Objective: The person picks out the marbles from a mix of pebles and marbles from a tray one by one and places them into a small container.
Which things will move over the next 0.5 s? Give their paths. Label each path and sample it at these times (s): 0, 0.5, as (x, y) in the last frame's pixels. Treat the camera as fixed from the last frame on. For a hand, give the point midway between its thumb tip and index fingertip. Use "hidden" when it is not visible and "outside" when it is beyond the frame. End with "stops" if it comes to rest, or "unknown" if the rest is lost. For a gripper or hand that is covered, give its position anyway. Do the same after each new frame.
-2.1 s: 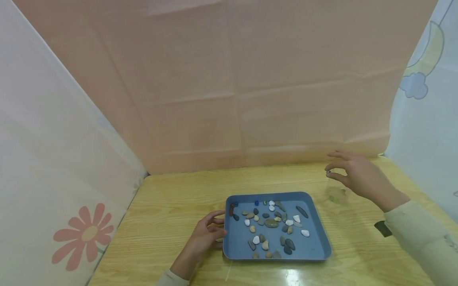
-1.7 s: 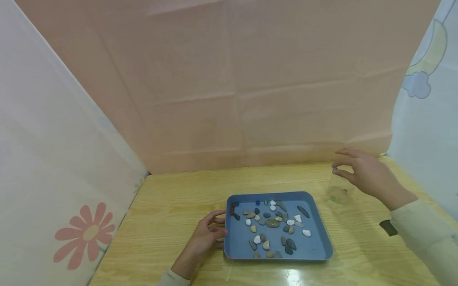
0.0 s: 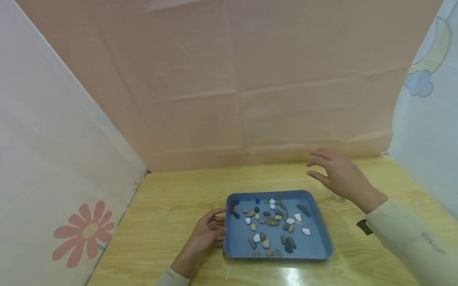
right hand: (314, 173) (282, 177)

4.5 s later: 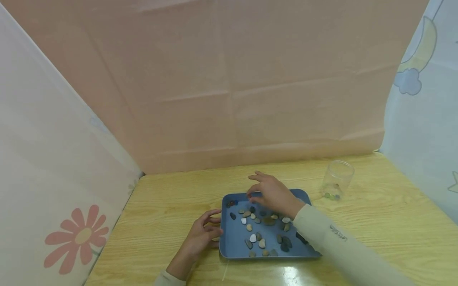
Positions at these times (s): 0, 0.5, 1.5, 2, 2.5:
red glass marble: (250, 196) (255, 195) (270, 187) (280, 182) (291, 176)
right hand: (253, 202) (258, 201) (275, 192) (285, 186) (297, 181)

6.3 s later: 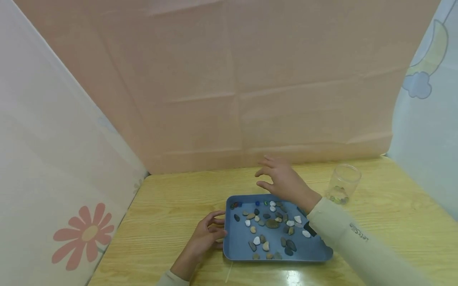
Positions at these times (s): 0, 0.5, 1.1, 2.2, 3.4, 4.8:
blue glass marble: (240, 204) (240, 204) (240, 204) (240, 204) (252, 198) (315, 175)
right hand: (262, 183) (247, 197) (243, 207) (247, 213) (256, 204) (321, 181)

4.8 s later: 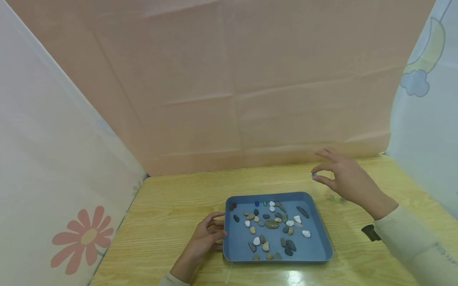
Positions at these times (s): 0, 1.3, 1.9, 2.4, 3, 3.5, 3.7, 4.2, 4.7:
right hand: (320, 181) (344, 172) (295, 176) (269, 195) (271, 207) (271, 209) (270, 209) (270, 211) (274, 206)

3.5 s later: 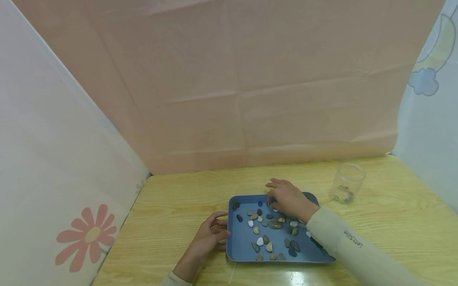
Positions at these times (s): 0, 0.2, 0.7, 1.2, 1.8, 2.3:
green glass marble: (269, 203) (269, 202) (269, 204) (273, 200) (282, 190) (295, 184)
right hand: (275, 209) (274, 209) (274, 211) (278, 206) (288, 195) (301, 188)

